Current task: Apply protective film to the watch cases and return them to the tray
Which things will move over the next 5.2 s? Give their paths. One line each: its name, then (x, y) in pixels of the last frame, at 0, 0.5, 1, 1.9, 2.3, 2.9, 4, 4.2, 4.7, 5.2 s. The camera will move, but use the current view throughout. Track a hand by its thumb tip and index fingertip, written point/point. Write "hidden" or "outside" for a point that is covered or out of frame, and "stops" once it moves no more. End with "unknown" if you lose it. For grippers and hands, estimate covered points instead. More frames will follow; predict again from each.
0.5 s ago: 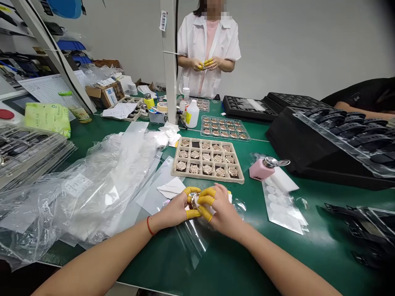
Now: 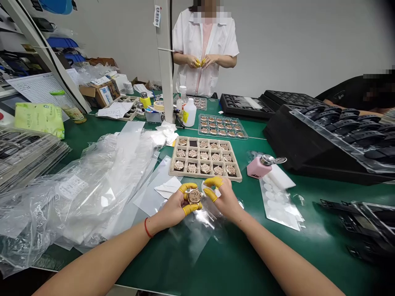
rose gold watch case: (194, 197) (192, 194) (196, 200) (195, 199) (195, 197) (194, 198) (195, 199) (194, 187) (189, 139) (190, 140)
small white wiping cloth: (206, 189) (204, 195) (206, 193) (211, 194) (220, 194) (200, 199) (218, 191) stops
left hand: (200, 206)/(199, 188) (198, 202)/(196, 185) (200, 210)/(200, 191) (201, 210)/(201, 191) (202, 209)/(201, 192) (201, 209)/(203, 194) (202, 210)/(203, 189) (199, 202)/(194, 180) (195, 196)/(191, 179) (193, 190)/(189, 176)
right hand: (205, 191)/(203, 187) (204, 199)/(204, 203) (201, 196)/(202, 201) (210, 193)/(208, 191) (221, 193)/(225, 193) (204, 202)/(201, 202) (217, 190)/(215, 182) (196, 181)/(195, 172) (187, 139)/(188, 138) (178, 147)/(181, 148)

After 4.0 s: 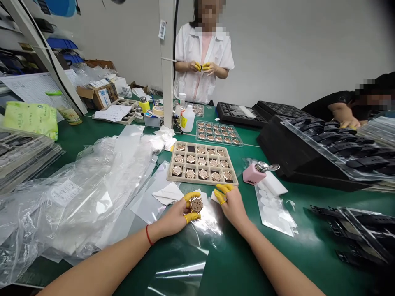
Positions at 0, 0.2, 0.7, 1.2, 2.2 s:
rose gold watch case: (196, 205) (194, 193) (188, 145) (189, 146) (194, 150)
rose gold watch case: (181, 147) (181, 147) (181, 147) (178, 149) (194, 206)
small white wiping cloth: (216, 197) (217, 196) (217, 196) (217, 196) (196, 198)
left hand: (201, 216)/(201, 195) (198, 208)/(193, 185) (194, 202)/(189, 184) (192, 196)/(188, 181) (202, 217)/(201, 198)
right hand: (215, 195)/(212, 188) (195, 187)/(194, 177) (185, 144)/(186, 143) (177, 152)/(179, 153) (196, 208)/(190, 206)

